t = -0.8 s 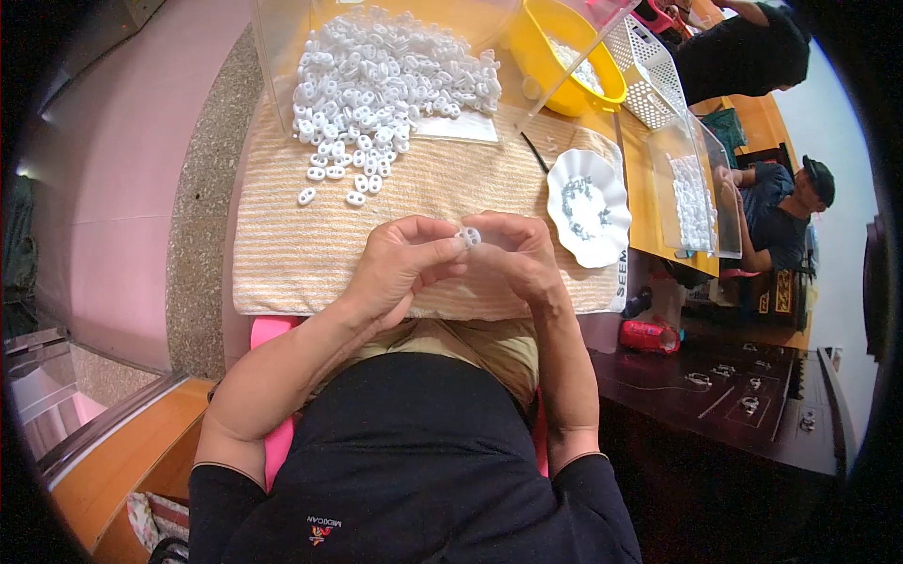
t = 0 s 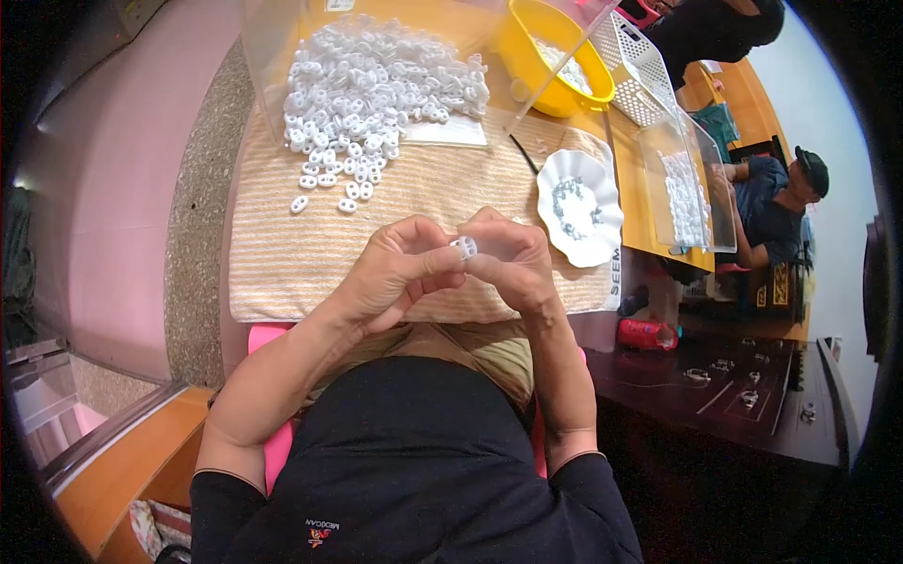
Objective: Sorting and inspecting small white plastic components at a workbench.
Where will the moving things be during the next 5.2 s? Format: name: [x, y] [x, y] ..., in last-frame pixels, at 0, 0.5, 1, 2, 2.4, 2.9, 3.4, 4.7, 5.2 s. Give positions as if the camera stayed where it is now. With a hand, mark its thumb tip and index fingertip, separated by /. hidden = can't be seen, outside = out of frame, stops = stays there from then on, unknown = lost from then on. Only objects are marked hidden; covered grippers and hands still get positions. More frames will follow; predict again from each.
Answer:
white oval two-hole plastic cord lock: [464, 247] [463, 257] [462, 257] [629, 93] hidden hidden hidden hidden hidden
left hand: [454, 252]/[445, 251] [456, 259]/[446, 261] [457, 257]/[448, 261] [444, 236]/[441, 243] [441, 235]/[440, 241] [436, 227]/[435, 234] [440, 230]/[437, 236] [452, 250]/[454, 238] [451, 257]/[456, 241]
right hand: [467, 266]/[458, 233] [464, 274]/[458, 243] [462, 275]/[455, 249] [618, 77]/[630, 73] [514, 140]/[517, 129] [507, 220]/[499, 202] [502, 240]/[497, 231] [464, 248]/[459, 245] [536, 225]/[540, 215]

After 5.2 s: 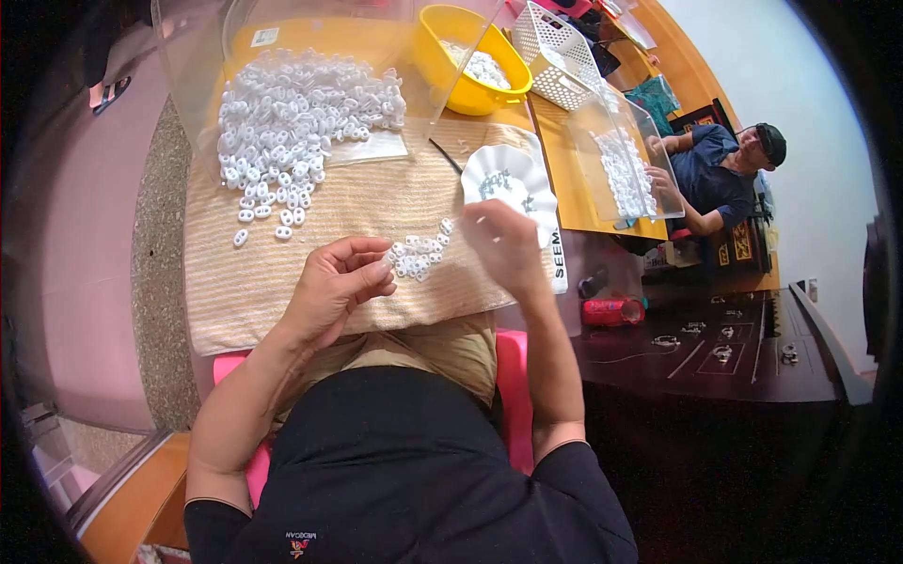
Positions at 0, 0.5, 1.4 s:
right hand: [466, 223]/[467, 213] [519, 193]/[518, 180] [516, 191]/[512, 184]

